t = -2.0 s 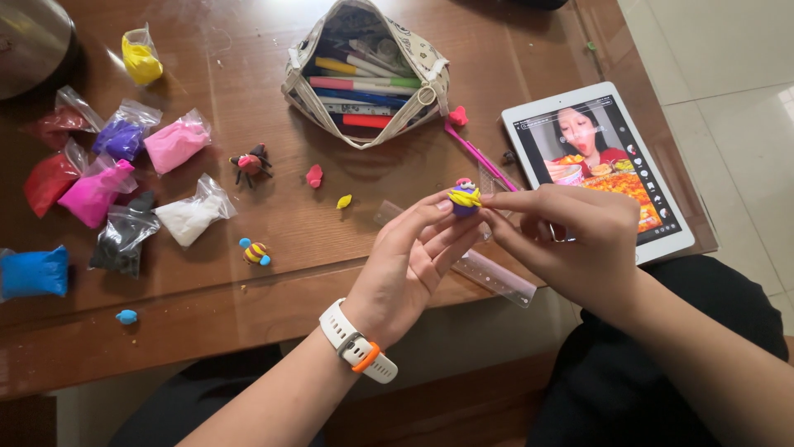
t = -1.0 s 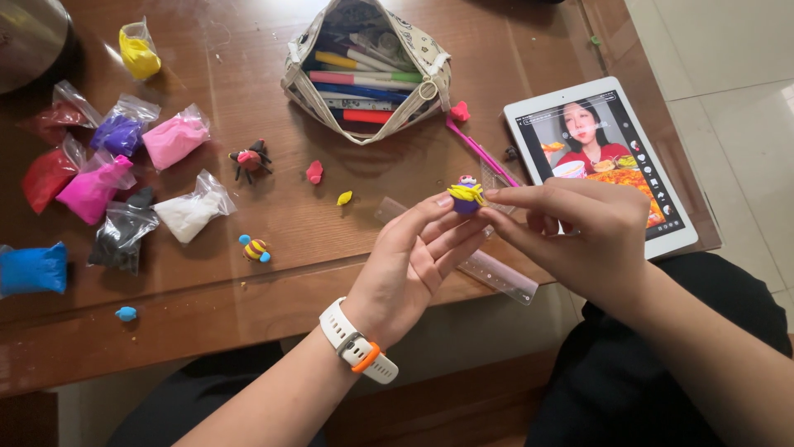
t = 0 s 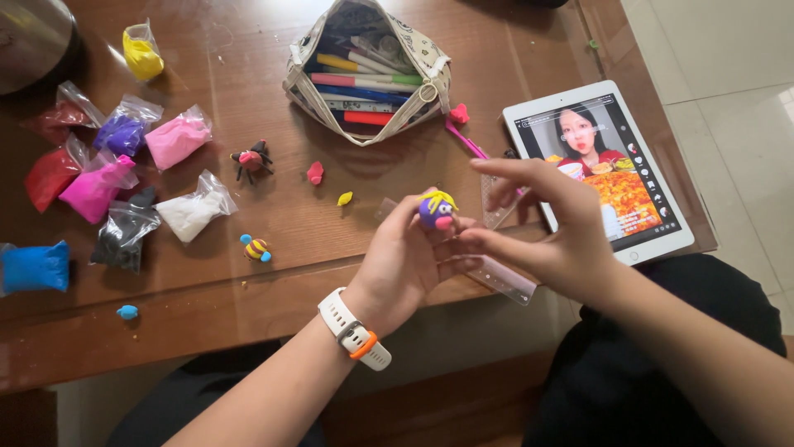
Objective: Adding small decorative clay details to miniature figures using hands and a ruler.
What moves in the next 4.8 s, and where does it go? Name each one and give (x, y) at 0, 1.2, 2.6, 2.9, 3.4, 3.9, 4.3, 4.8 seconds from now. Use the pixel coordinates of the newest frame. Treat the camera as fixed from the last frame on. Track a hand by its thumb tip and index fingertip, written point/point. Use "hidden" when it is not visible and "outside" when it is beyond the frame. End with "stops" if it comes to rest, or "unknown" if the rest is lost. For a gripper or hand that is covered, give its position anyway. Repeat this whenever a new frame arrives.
purple clay figure with yellow hair: (437, 211) (454, 230) (441, 162) stops
small yellow clay lump: (345, 199) (345, 199) (344, 196) (383, 201) hidden hidden hidden hidden
left hand: (427, 193)/(445, 232) (448, 208)/(470, 241) (348, 201)/(340, 192) (379, 206)/(376, 199) (421, 226)/(423, 220) (385, 190)/(388, 188) (352, 187)/(349, 178) (376, 204)/(368, 162)
right hand: (465, 242)/(477, 166) (449, 239)/(451, 207) (440, 194)/(446, 142) (429, 199)/(429, 166) (434, 211)/(429, 216) (455, 184)/(443, 185) (431, 205)/(420, 208) (435, 205)/(431, 227)

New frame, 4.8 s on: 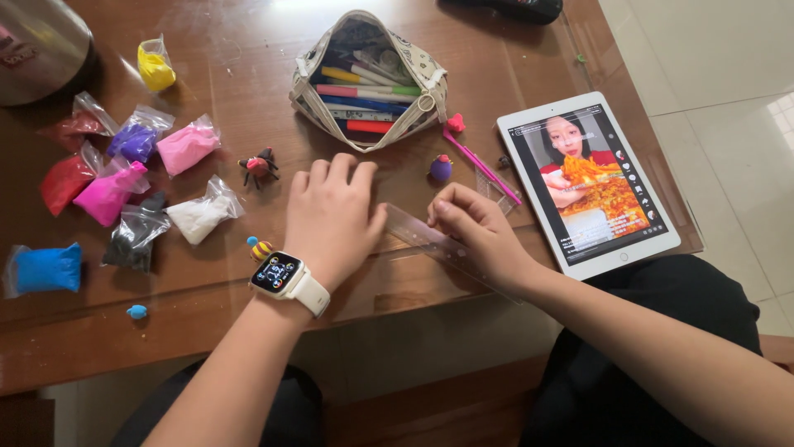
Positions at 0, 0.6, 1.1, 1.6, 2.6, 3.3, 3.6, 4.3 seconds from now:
clear pink straight ruler: (445, 247) (445, 247) (414, 241) (413, 278) (439, 246) (419, 256) (417, 260) (423, 254)
thin yellow clay strand: hidden hidden hidden (394, 189) (391, 220) (384, 229) stops
left hand: (378, 210)/(371, 170) (425, 211)/(430, 200) (390, 186)/(405, 183) (397, 195)/(398, 163) (381, 238)/(390, 179) (349, 223)/(361, 177) (349, 223)/(361, 180) (351, 217)/(360, 179)
right hand: (436, 210)/(432, 232) (434, 210)/(423, 221) (414, 274)/(409, 229) (470, 314)/(398, 266) (453, 278)/(434, 238) (435, 281)/(409, 244) (430, 284)/(405, 249) (438, 280)/(413, 242)

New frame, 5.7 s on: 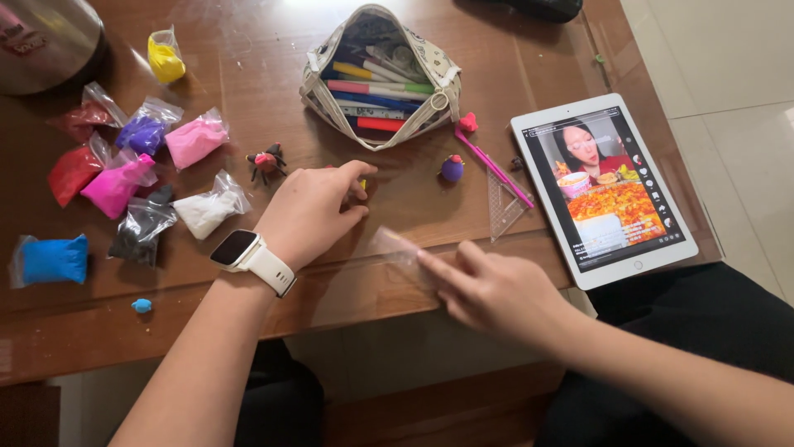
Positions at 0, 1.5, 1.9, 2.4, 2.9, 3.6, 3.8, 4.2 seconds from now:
purple clay figure with yellow hair: (452, 168) (452, 168) (452, 168) (449, 171) (454, 169) (463, 200) (463, 202) (463, 208)
clear pink straight ruler: (424, 266) (456, 236) (467, 250) stops
thin yellow clay strand: hidden hidden hidden (421, 190) (417, 187) (440, 203) (449, 209) (446, 212)
left hand: (359, 212)/(368, 175) (390, 240)/(382, 242) (407, 221)/(413, 211) (423, 177)/(426, 167) (421, 175)/(422, 162) (453, 195)/(450, 177) (441, 199)/(446, 196) (435, 206)/(446, 206)
right hand: (441, 291)/(418, 257) (460, 253)/(436, 226) (467, 212)/(458, 186) (447, 181)/(464, 164) (446, 194)/(456, 151) (464, 225)/(454, 183) (468, 221)/(449, 186) (463, 233)/(457, 189)

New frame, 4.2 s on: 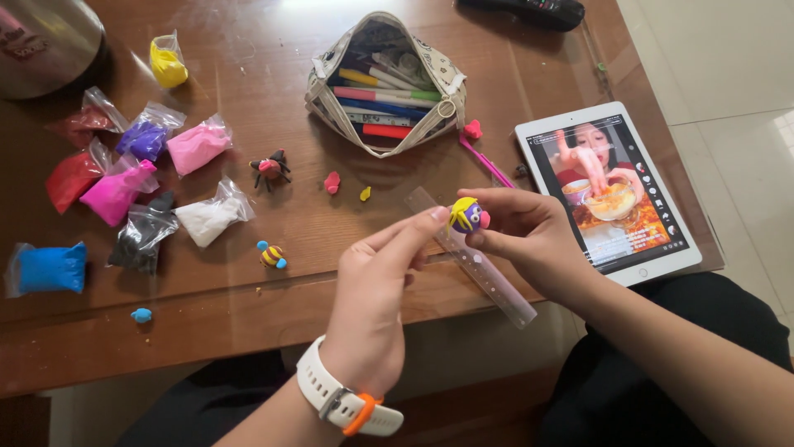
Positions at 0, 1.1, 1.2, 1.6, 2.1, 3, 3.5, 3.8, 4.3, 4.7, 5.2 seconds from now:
thin yellow clay strand: (452, 221) (458, 229) (452, 225) (457, 215) (457, 217) (458, 219) (464, 213) stops
left hand: (441, 215)/(452, 215) (457, 221)/(445, 221) (441, 213)/(439, 219) (445, 211)/(458, 200) (464, 229)/(461, 210) (462, 227)/(465, 210) (467, 221)/(464, 212) (466, 218)/(463, 212) (459, 215)/(463, 213) (461, 219)/(463, 227) (469, 221)/(461, 231)

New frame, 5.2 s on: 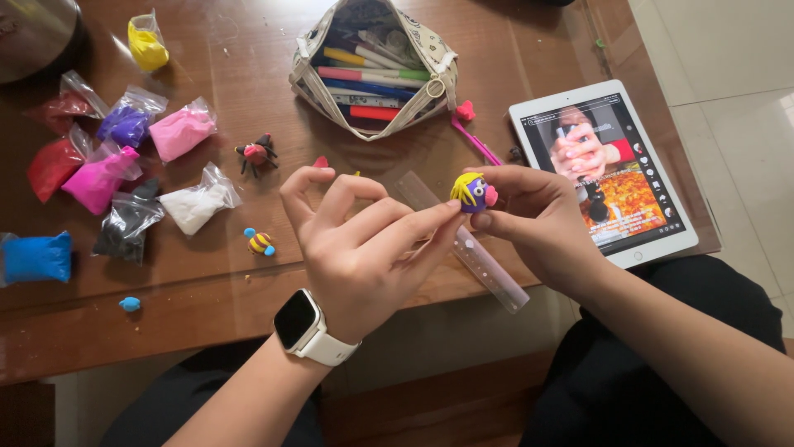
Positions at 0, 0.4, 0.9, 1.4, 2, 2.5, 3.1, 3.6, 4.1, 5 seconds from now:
purple clay figure with yellow hair: (471, 192) (474, 186) (448, 171) stops
clear pink straight ruler: (465, 242) (465, 242) (465, 242) (465, 242) (465, 242) (465, 242) (465, 242) (465, 242) (465, 242) (445, 231)
small yellow clay lump: (357, 174) hidden hidden hidden (370, 181) (433, 207) (385, 184) (357, 171) stops
left hand: (463, 203)/(454, 214) (439, 204)/(450, 200) (375, 160)/(394, 163) (388, 165)/(381, 179) (364, 186)/(355, 180) (436, 215)/(427, 214) (438, 213)/(442, 211) (358, 173)/(351, 166) (462, 202)/(465, 193) (378, 161)/(383, 143)
right hand: (471, 222)/(465, 179) (475, 215)/(468, 169) (457, 183)/(452, 158) (462, 178)/(459, 159) (472, 174)/(464, 153) (443, 215)/(440, 201) (443, 206)/(450, 204) (464, 181)/(461, 180) (449, 203)/(464, 197) (421, 313)/(421, 246)

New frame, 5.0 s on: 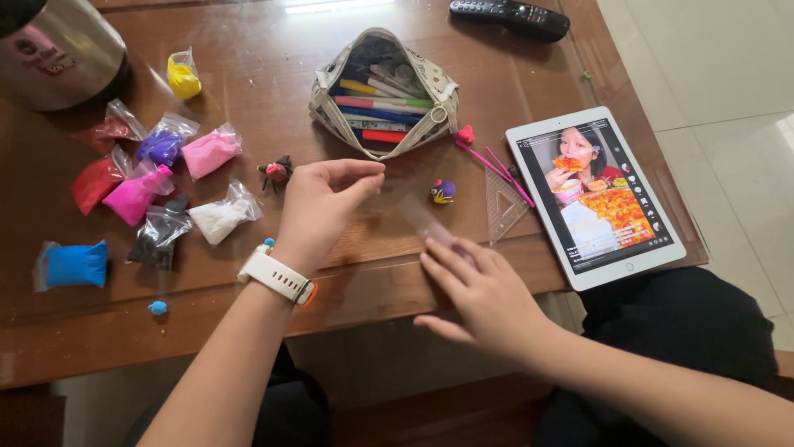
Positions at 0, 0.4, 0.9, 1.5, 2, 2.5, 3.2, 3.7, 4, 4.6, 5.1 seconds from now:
clear pink straight ruler: (443, 245) (435, 293) (447, 250) (427, 251) (422, 255) (433, 248) (424, 257) (427, 249) (428, 251) (435, 236) (432, 239)
thin yellow clay strand: (378, 191) hidden hidden hidden hidden (393, 222) (391, 224) (390, 226) (375, 224) (345, 222) (348, 214)
left hand: (382, 180)/(386, 165) (395, 192)/(397, 191) (388, 228)/(396, 187) (364, 225)/(377, 179) (356, 209)/(372, 171) (359, 205)/(373, 174) (358, 205)/(371, 175) (360, 202)/(371, 174) (359, 201)/(371, 175) (336, 212)/(358, 183) (328, 210)/(333, 200)
right hand: (421, 323)/(421, 259) (485, 331)/(419, 296) (465, 281)/(443, 243) (442, 268)/(424, 238) (441, 277)/(421, 244) (450, 272)/(430, 238) (446, 285)/(425, 253) (444, 270)/(427, 240) (441, 271)/(423, 240) (450, 258)/(433, 227) (447, 261)/(430, 228)

